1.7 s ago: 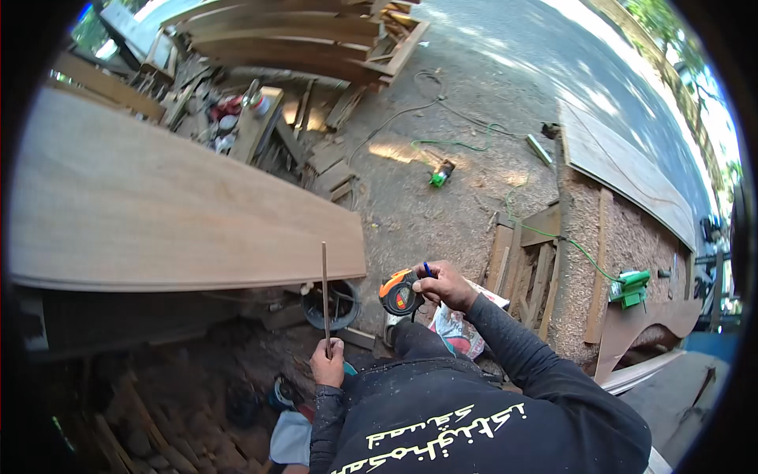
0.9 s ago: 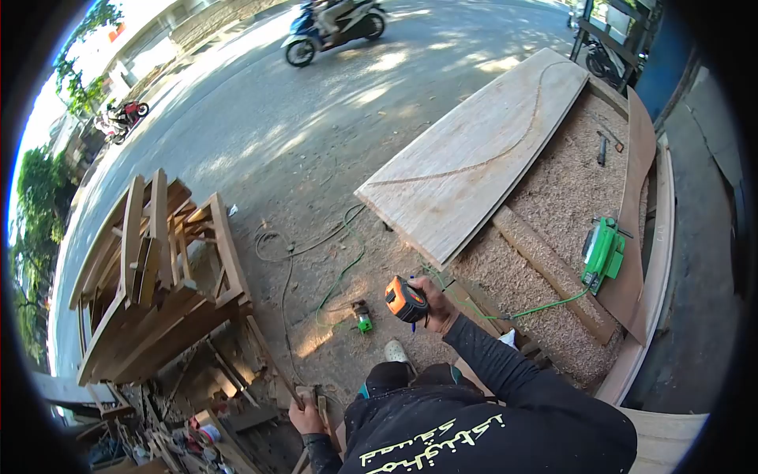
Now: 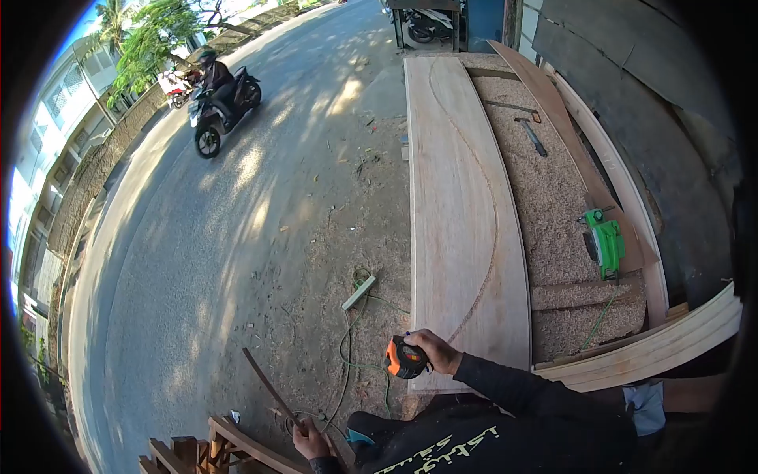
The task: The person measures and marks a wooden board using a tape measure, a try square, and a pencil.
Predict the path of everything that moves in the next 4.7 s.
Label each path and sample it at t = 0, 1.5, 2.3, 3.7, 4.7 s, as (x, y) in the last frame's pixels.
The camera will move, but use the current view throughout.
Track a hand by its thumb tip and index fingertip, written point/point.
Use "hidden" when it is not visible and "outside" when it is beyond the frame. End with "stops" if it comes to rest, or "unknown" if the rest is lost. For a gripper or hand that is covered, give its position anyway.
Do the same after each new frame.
orange and black tape measure: (405, 358) (506, 293) (434, 284) (411, 196) (400, 126)
wooden try square: (284, 405) (349, 254) (518, 175) (524, 181) (524, 181)
blue pencil: hidden (471, 302) (414, 275) (390, 360) hidden
left hand: (305, 421)/(309, 425) (345, 253)/(346, 234) (510, 175)/(527, 171) (408, 202)/(417, 207) (401, 126)/(404, 124)
right hand: (407, 338)/(401, 350) (527, 296)/(509, 280) (443, 298)/(448, 286) (406, 356)/(405, 353) (422, 363)/(424, 366)

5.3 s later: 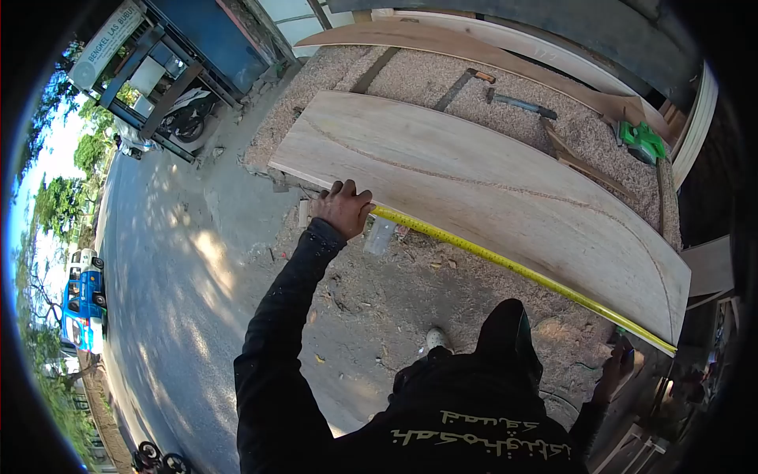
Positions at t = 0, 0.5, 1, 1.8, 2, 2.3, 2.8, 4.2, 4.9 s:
orange and black tape measure: (355, 206) (291, 176) (259, 156) (267, 159) stops
blue pencil: (615, 338) (615, 248) hidden hidden hidden hidden hidden (412, 325) (487, 212)
left hand: (369, 207)/(364, 201) (301, 176)/(298, 173) (264, 156)/(265, 154) (270, 158)/(271, 156) stops
right hand: (621, 345)/(621, 339) (605, 235)/(605, 229) (509, 245)/(516, 241) (431, 340)/(433, 340) (440, 373)/(440, 377) (436, 344)/(434, 348) (427, 332)/(426, 338) (431, 309)/(421, 315) (477, 205)/(478, 200)

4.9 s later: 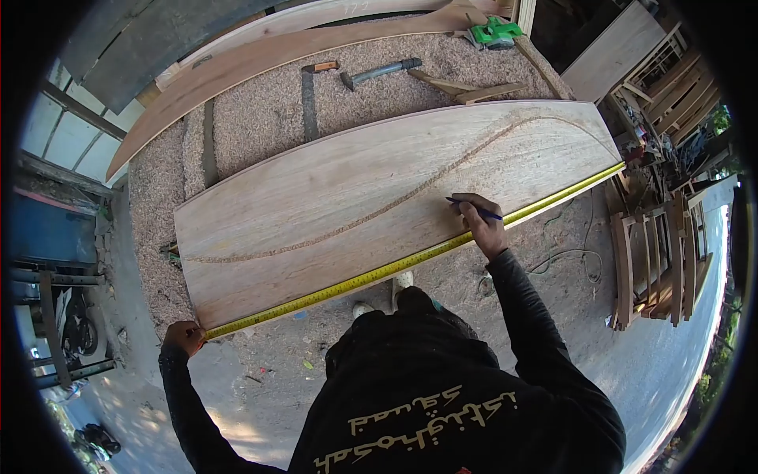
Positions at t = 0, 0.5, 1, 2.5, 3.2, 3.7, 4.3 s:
blue pencil: (475, 207) (476, 204) (477, 205) (517, 186) (556, 182) (567, 256) (507, 320)
right hand: (461, 208)/(456, 202) (458, 203)/(453, 198) (460, 202)/(455, 197) (508, 175)/(506, 167) (547, 169)/(544, 162) (562, 241)/(552, 243) (491, 319)/(489, 321)

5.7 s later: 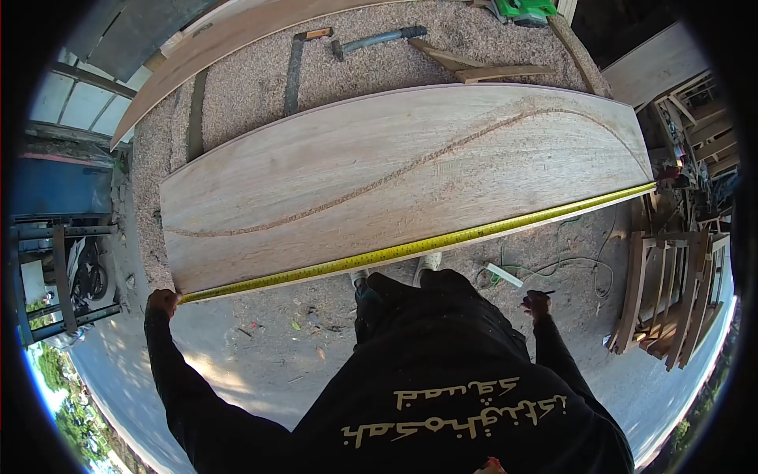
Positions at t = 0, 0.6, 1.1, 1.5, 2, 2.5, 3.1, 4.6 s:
blue pencil: (540, 294) (528, 293) (504, 298) (510, 298) (506, 299) (507, 297) (506, 298) (517, 295)
right hand: (527, 290)/(525, 292) (515, 290)/(512, 292) (489, 295)/(487, 294) (495, 294)/(493, 295) (492, 295)/(488, 296) (493, 294)/(490, 293) (491, 294)/(488, 294) (505, 290)/(503, 292)

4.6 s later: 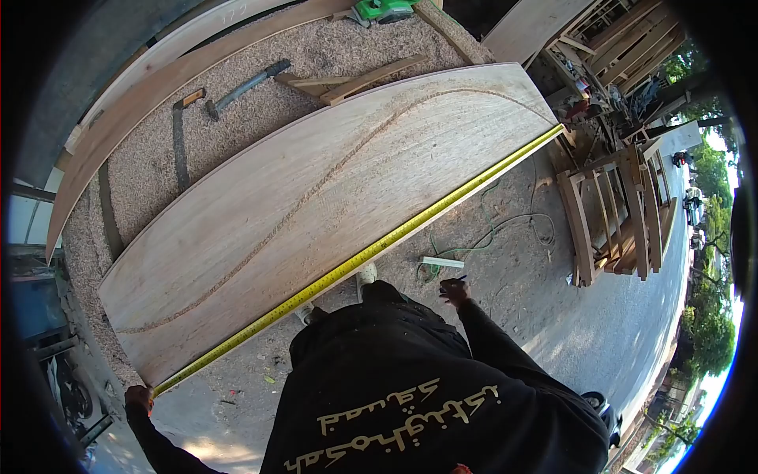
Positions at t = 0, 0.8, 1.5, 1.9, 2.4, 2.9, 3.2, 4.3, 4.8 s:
orange and black tape measure: (149, 396) (149, 397) (149, 398) (149, 398) (149, 398) (148, 397) (148, 398) (366, 345) (337, 373)
blue pencil: (454, 281) (497, 244) (461, 194) (442, 200) (434, 200) (433, 200) (448, 196) (384, 300) (379, 299)
left hand: (151, 389)/(149, 401) (148, 387)/(146, 397) (149, 387)/(148, 401) (148, 387)/(145, 399) (149, 390)/(146, 400) (148, 390)/(148, 401) (151, 389)/(149, 400) (363, 325)/(363, 323) (312, 363)/(318, 360)
right hand: (440, 281)/(439, 283) (486, 240)/(484, 245) (440, 203)/(437, 198) (421, 214)/(420, 211) (415, 216)/(412, 215) (414, 215)/(410, 214) (427, 207)/(421, 205) (378, 308)/(380, 308) (338, 393)/(318, 371)

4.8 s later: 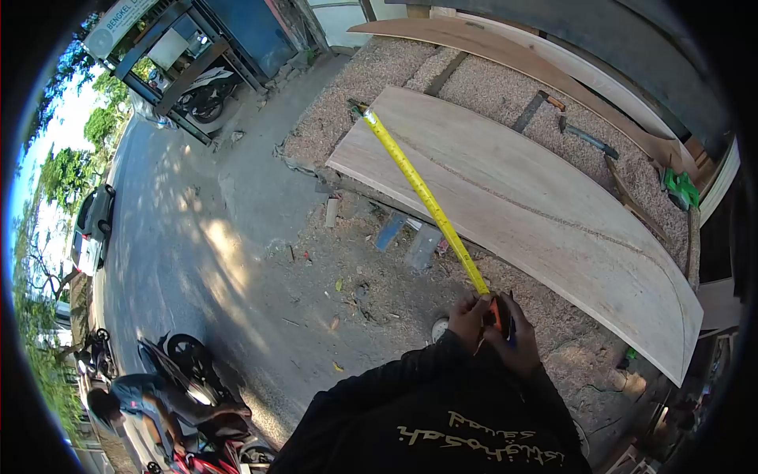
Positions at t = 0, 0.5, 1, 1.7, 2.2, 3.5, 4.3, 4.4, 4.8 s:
orange and black tape measure: (499, 318) (565, 317) (579, 307) (629, 327) (628, 325) (637, 302) (662, 314) stops
wooden try square: (631, 204) (631, 204) (631, 204) (631, 204) (631, 204) (631, 204) (640, 203) (651, 204) (614, 282)
blue pencil: (571, 312) (571, 307) (592, 298) (638, 322) (637, 322) (648, 297) (668, 340) (666, 342) (618, 333)
left hand: (485, 296)/(489, 300) (454, 231)/(459, 233) (456, 214)/(457, 221) (452, 277)/(454, 282) (481, 279)/(482, 284) (598, 274)/(594, 272) (636, 189)/(630, 185) (643, 195)/(641, 189) (593, 308)/(589, 297)
right hand: (493, 324)/(506, 297) (558, 321)/(562, 294) (579, 313)/(584, 288) (627, 334)/(633, 313) (627, 331)/(633, 313) (636, 307)/(647, 281) (666, 327)/(676, 326) (667, 328)/(672, 326) (614, 327)/(603, 328)

